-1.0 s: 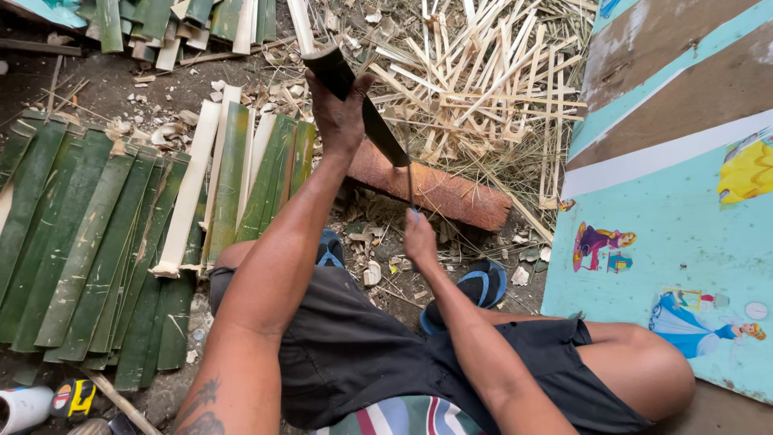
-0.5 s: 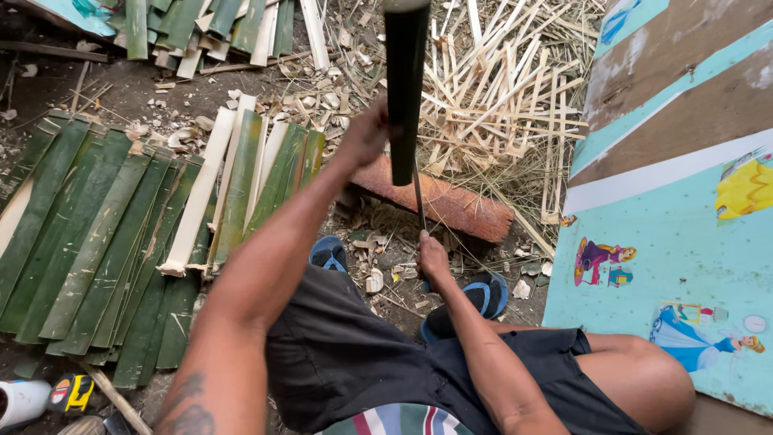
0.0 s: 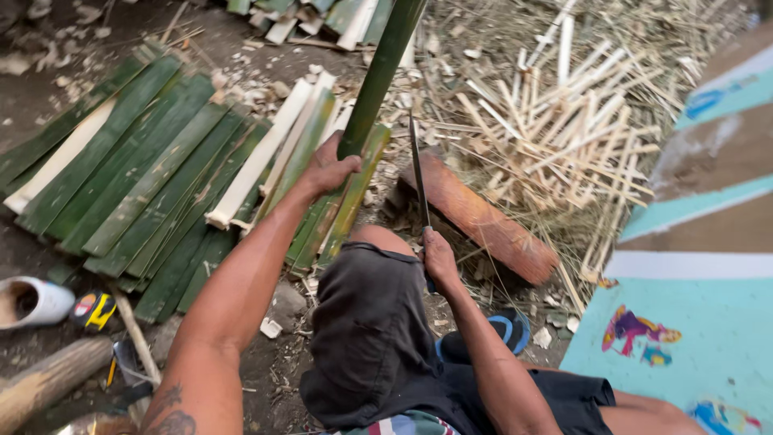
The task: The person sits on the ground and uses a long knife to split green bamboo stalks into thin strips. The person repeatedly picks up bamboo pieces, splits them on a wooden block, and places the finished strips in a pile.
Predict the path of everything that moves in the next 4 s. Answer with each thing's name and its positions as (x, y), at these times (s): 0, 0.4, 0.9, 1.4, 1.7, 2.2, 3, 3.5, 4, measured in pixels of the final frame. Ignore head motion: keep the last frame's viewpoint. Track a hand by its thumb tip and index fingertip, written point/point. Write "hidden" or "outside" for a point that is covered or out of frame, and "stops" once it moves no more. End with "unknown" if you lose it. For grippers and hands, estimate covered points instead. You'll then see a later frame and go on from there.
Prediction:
long knife with blue handle: (419, 184) (384, 181) (369, 174) (364, 176) (365, 171) (435, 161) (586, 185) (589, 172) (599, 155)
dark green bamboo slat: (379, 79) (338, 158) (341, 176) stops
yellowish green bamboo slat: (300, 152) (300, 152) (300, 152) (300, 152) (297, 157) (325, 90) (518, 166) (530, 196) (541, 195)
left hand: (356, 170)/(351, 146) (332, 234)/(326, 213) (273, 119)/(258, 113) (319, 212)/(304, 192) (289, 201)/(280, 178) (340, 130)/(316, 118) (526, 200)/(547, 149) (528, 227)/(558, 174) (540, 225)/(569, 172)
right hand: (429, 229)/(422, 245) (402, 222)/(401, 239) (386, 216)/(385, 233) (384, 219)/(385, 236) (385, 217)/(386, 234) (442, 215)/(434, 228) (553, 261)/(572, 237) (554, 262)/(567, 233) (565, 263)/(575, 252)

